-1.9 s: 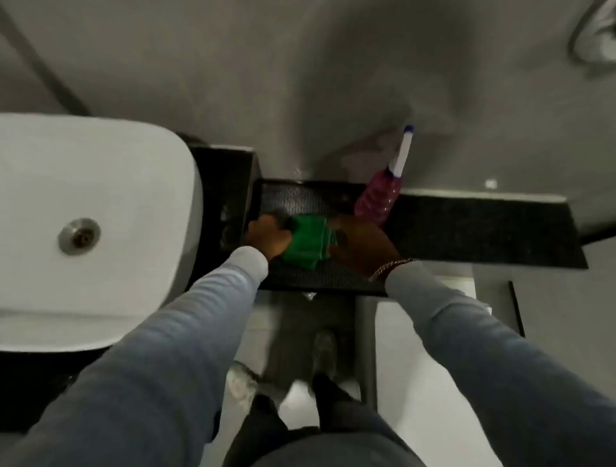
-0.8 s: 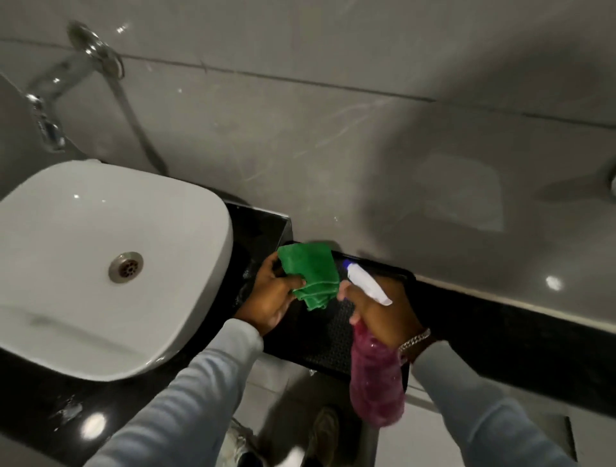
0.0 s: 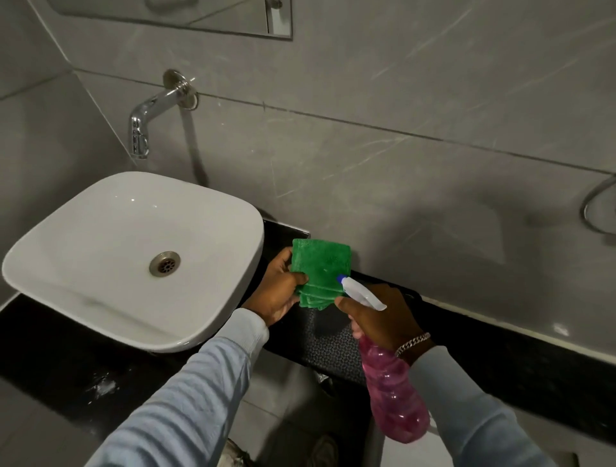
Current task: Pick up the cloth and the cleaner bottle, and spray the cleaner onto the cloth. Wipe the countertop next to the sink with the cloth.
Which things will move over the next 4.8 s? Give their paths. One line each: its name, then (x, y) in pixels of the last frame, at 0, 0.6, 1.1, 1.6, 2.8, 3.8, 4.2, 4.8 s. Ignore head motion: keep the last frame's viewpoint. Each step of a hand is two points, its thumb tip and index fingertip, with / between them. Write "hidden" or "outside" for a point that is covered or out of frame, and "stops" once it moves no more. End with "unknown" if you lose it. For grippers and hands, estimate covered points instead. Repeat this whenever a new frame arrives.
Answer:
green cloth: (321, 272) (319, 271) (310, 289) (314, 305) (279, 270) (287, 247) (286, 251) (275, 273)
pink spray bottle: (388, 371) (390, 349) (399, 296) stops
left hand: (308, 282)/(314, 254) (307, 281)/(311, 254) (296, 297)/(299, 272) (297, 312)/(303, 283) (185, 301)/(160, 260) (187, 300)/(165, 261) (187, 301)/(164, 262) (184, 299)/(160, 262)
right hand: (337, 299)/(345, 310) (358, 304)/(369, 307) (390, 264)/(407, 257) (326, 295)/(314, 291) (276, 270)/(285, 256) (279, 252)/(290, 238) (274, 259)/(284, 243) (262, 279)/(280, 259)

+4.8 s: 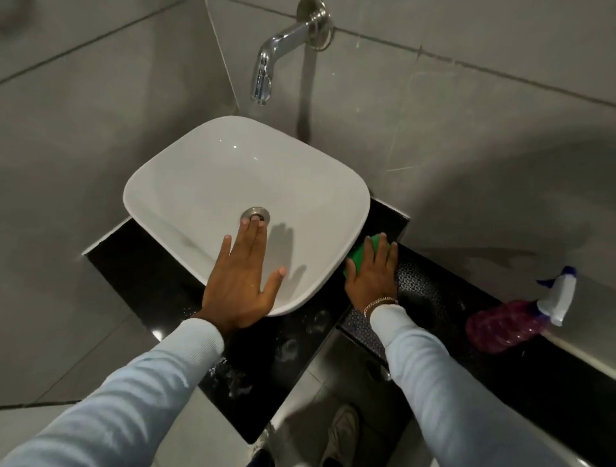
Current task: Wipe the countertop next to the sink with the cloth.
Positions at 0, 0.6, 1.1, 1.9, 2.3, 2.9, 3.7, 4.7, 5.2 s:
green cloth: (365, 256) (316, 316) (264, 379) (269, 337) (263, 354) (206, 348) (216, 350) (205, 335) (150, 301)
left hand: (281, 268)/(261, 222) (246, 269)/(251, 221) (249, 265)/(251, 220) (238, 256)/(242, 217) (245, 270)/(252, 223) (205, 252)/(221, 206) (172, 219)/(187, 179) (173, 215)/(187, 179) (164, 209)/(178, 178)
right hand: (351, 260)/(373, 242) (314, 306)/(340, 284) (240, 385)/(277, 357) (239, 323)/(285, 308) (232, 341)/(271, 323) (185, 325)/(224, 323) (195, 353)/(232, 336) (186, 312)/(220, 312) (123, 323)/(141, 297)

